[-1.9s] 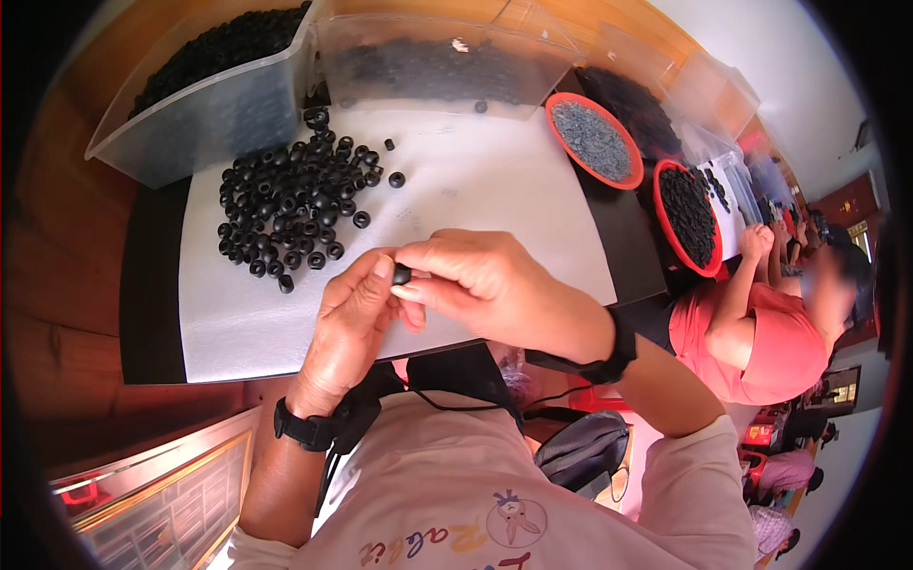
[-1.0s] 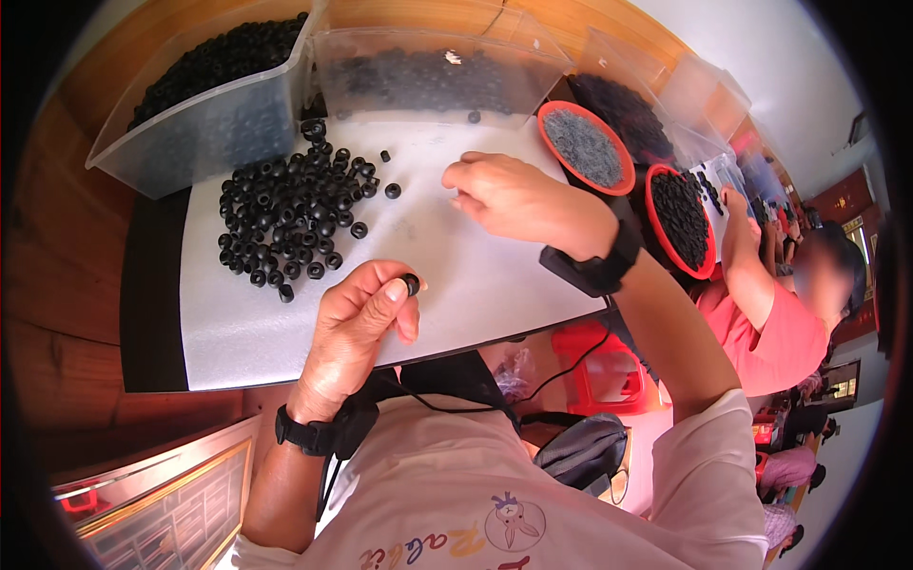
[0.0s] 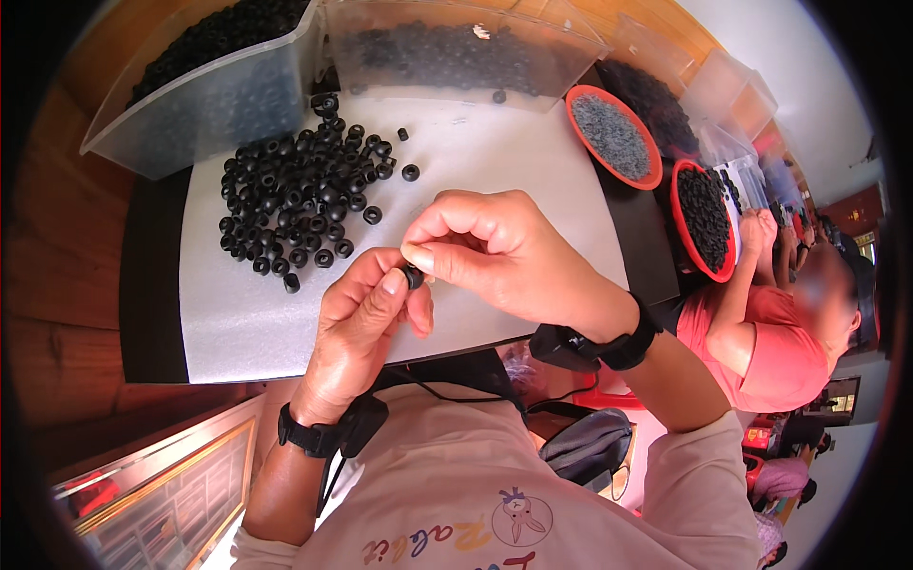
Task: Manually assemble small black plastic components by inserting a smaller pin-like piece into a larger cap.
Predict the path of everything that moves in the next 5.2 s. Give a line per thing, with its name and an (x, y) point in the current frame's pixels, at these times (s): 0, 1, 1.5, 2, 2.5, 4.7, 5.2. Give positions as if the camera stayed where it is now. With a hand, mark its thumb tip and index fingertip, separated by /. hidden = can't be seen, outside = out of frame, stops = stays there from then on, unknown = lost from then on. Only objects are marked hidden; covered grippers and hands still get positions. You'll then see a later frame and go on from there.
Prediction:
black round plastic cap: (412, 276) (425, 285) (426, 287) (408, 279) (418, 288) (445, 345) (437, 319)
small black plastic pin: (402, 134) (402, 134) (417, 179) (439, 248) (438, 282) (454, 349) hidden
left hand: (392, 269)/(425, 265) (413, 280)/(429, 290) (412, 281)/(432, 289) (382, 260)/(423, 270) (395, 267)/(428, 283) (442, 317)/(449, 352) (433, 296)/(441, 333)
right hand: (420, 257)/(416, 257) (443, 135)/(436, 128) (415, 138)/(419, 131) (458, 245)/(438, 239) (455, 294)/(447, 276) (453, 362)/(456, 328) (438, 336)/(454, 307)

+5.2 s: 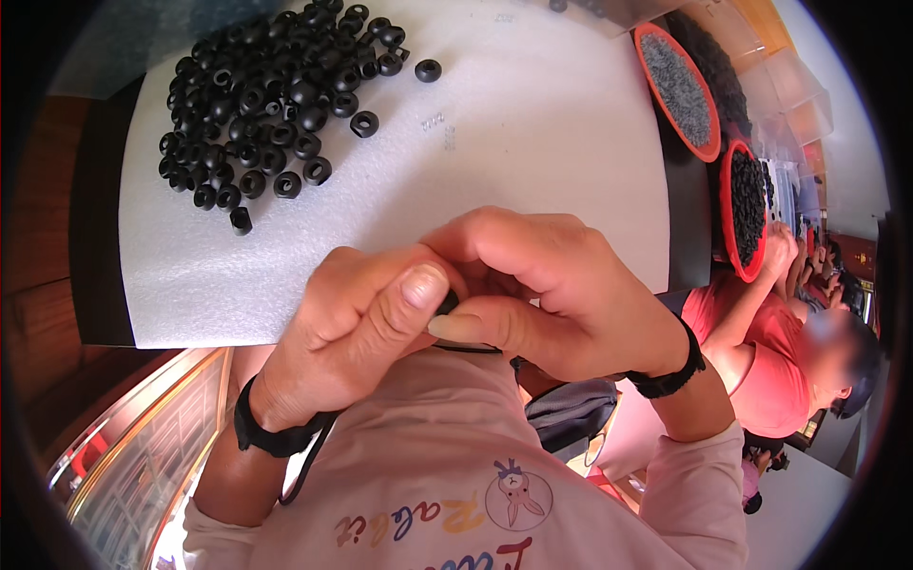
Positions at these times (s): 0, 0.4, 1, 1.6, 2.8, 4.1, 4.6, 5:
black round plastic cap: (447, 302) (453, 334) outside hidden hidden hidden hidden hidden
black round plastic cap: (428, 70) (428, 70) (428, 70) (429, 71) (449, 282) (410, 246) (438, 278) (443, 287)
left hand: (449, 275)/(448, 315) (437, 294)/(462, 300) (420, 255)/(469, 295) (441, 254)/(472, 295) (430, 256)/(451, 281) (380, 213)/(434, 236) (429, 246)/(447, 281) (442, 261)/(451, 289)
right hand: (446, 328)/(475, 286) (459, 348)/(482, 320) outside (442, 83)/(454, 68) (466, 127)/(459, 120) (496, 278)/(412, 232) (326, 110)/(313, 96) (368, 70)/(366, 62)

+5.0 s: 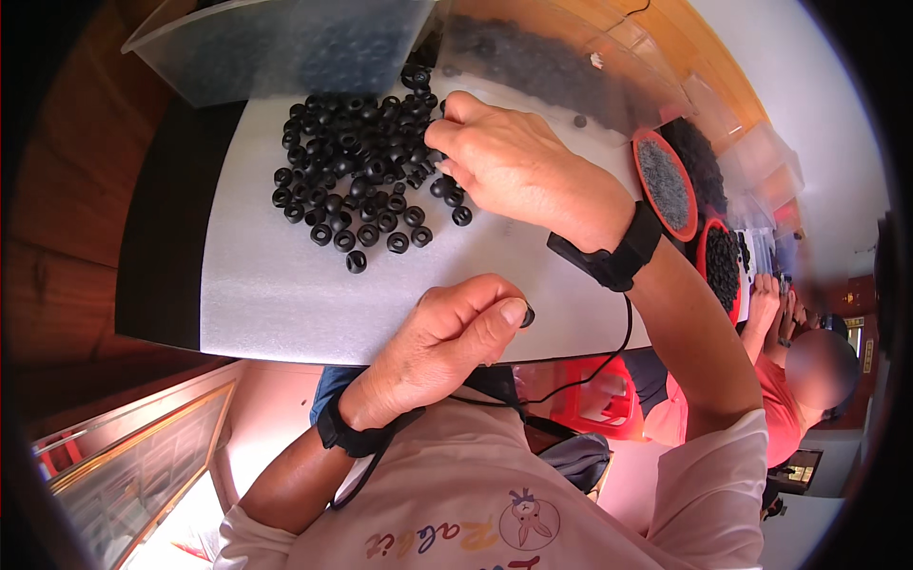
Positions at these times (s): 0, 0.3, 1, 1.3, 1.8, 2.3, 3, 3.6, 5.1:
black round plastic cap: (526, 316) (525, 315) (517, 302) (521, 311) (527, 330) (528, 325) (531, 334) (532, 344) (516, 322)
small black plastic pin: hidden hidden hidden hidden (536, 322) (534, 327) (530, 344) (530, 354) (508, 339)
left hand: (519, 304)/(515, 327) (519, 302)/(520, 329) (495, 281)/(505, 301) (496, 286)/(504, 311) (507, 301)/(512, 333) (510, 292)/(512, 335) (523, 304)/(512, 344) (531, 317)/(510, 351) (492, 284)/(486, 349)
right hand: (455, 164)/(453, 157) (422, 190)/(418, 190) (543, 243)/(534, 231) (545, 301)/(546, 292) (550, 325)/(554, 321) (544, 338)/(549, 322) (529, 356)/(549, 338) (531, 366)/(549, 344) (500, 354)/(506, 304)

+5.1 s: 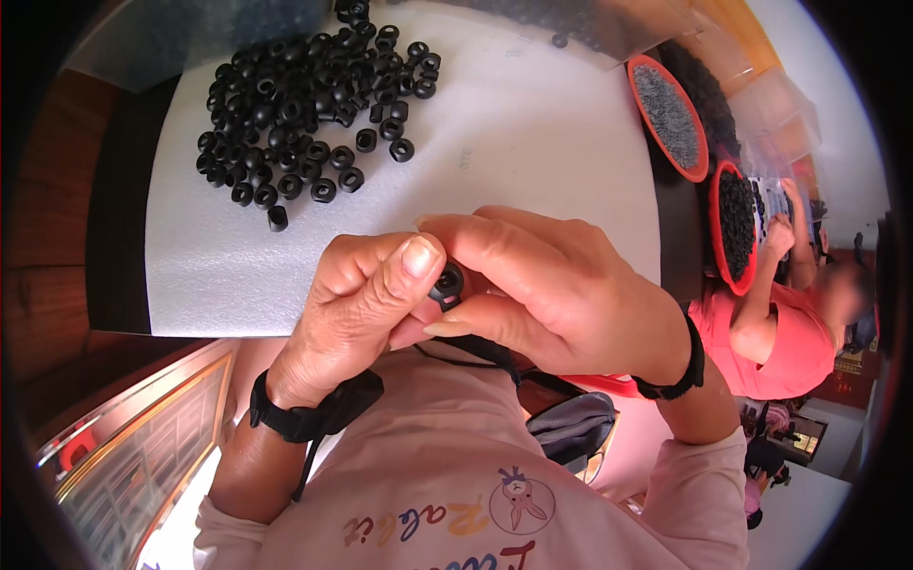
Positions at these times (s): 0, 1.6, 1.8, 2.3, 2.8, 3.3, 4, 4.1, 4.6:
black round plastic cap: (402, 150) (402, 150) (408, 155) (449, 229) (450, 246) (447, 246) (452, 245) (455, 253) (420, 228)
small metal spring: (464, 158) hidden hidden hidden hidden (479, 185) (459, 233) (454, 231) (433, 226)
left hand: (415, 232)/(431, 314) (468, 262)/(481, 313) (461, 255)/(482, 307) (424, 214)/(472, 248) (435, 237)/(456, 260) (426, 242)/(455, 256) (428, 232)/(458, 254) (426, 231)/(457, 254) (395, 212)/(450, 236)
right hand: (441, 322)/(441, 257) (438, 145)/(435, 139) (428, 165)/(432, 153) (465, 252)/(456, 219) (485, 164)/(479, 149) (501, 185)/(483, 174) (485, 226)/(493, 224) (475, 233)/(481, 229) (475, 268)/(430, 191)

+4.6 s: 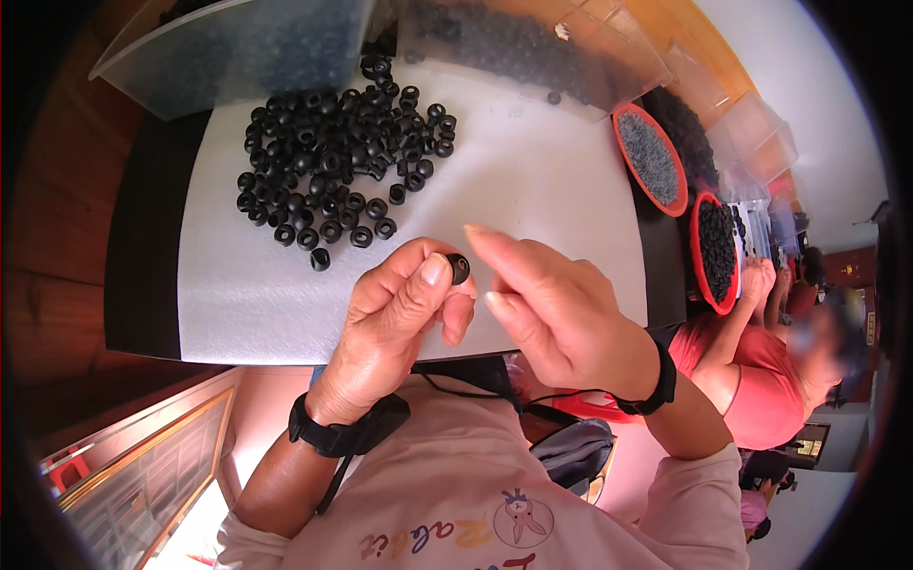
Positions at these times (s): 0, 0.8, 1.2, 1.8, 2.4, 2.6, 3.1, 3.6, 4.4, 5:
black round plastic cap: (456, 268) (479, 287) (480, 288) (472, 285) (482, 308) (483, 311) (488, 319) (494, 320) (497, 353) (477, 314)
small black plastic pin: hidden hidden hidden (439, 169) (512, 290) (511, 303) (504, 312) (505, 326) hidden hidden
left hand: (436, 256)/(475, 275) (464, 271)/(479, 303) (465, 272)/(482, 303) (457, 269)/(476, 293) (469, 288)/(479, 314) (472, 290)/(480, 319) (481, 293)/(483, 325) (488, 287)/(488, 328) (508, 324)/(492, 360) (457, 271)/(457, 342)
right hand: (497, 300)/(469, 240) (440, 172)/(444, 165) (428, 177)/(425, 172) (454, 181)/(457, 170) (531, 297)/(526, 284) (532, 309)/(529, 302) (523, 323)/(519, 308) (515, 336)/(517, 319) (496, 378)/(492, 331) (479, 345)/(475, 299)

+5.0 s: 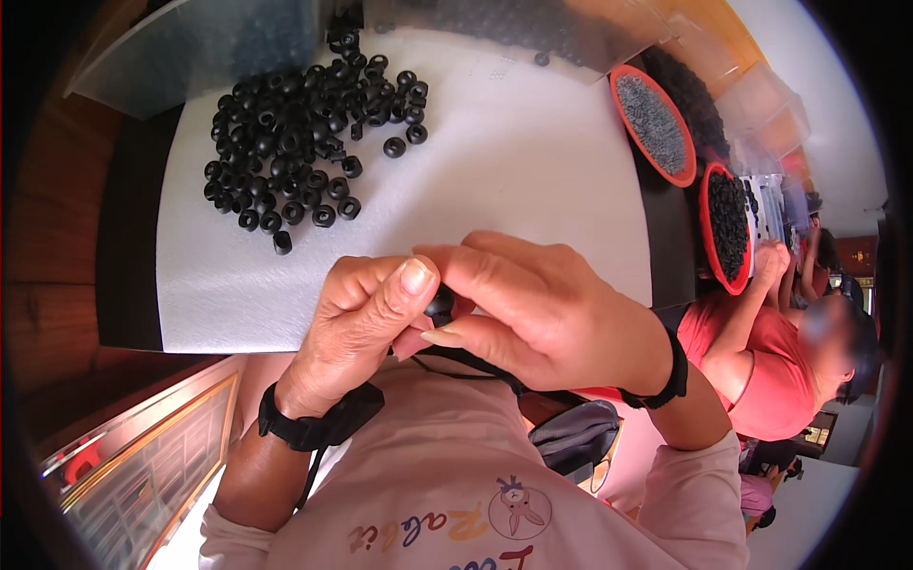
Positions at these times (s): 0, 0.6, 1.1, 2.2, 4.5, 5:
black round plastic cap: (441, 302) outside hidden hidden hidden hidden
left hand: (416, 254)/(427, 332) (427, 261)/(462, 330) (420, 272)/(447, 323) (437, 276)/(443, 317) (454, 296)/(450, 327) unknown
right hand: (446, 337)/(438, 285) outside (672, 61)/(676, 80) (670, 135)/(673, 120) (655, 138)/(646, 116) (674, 133)/(664, 112)

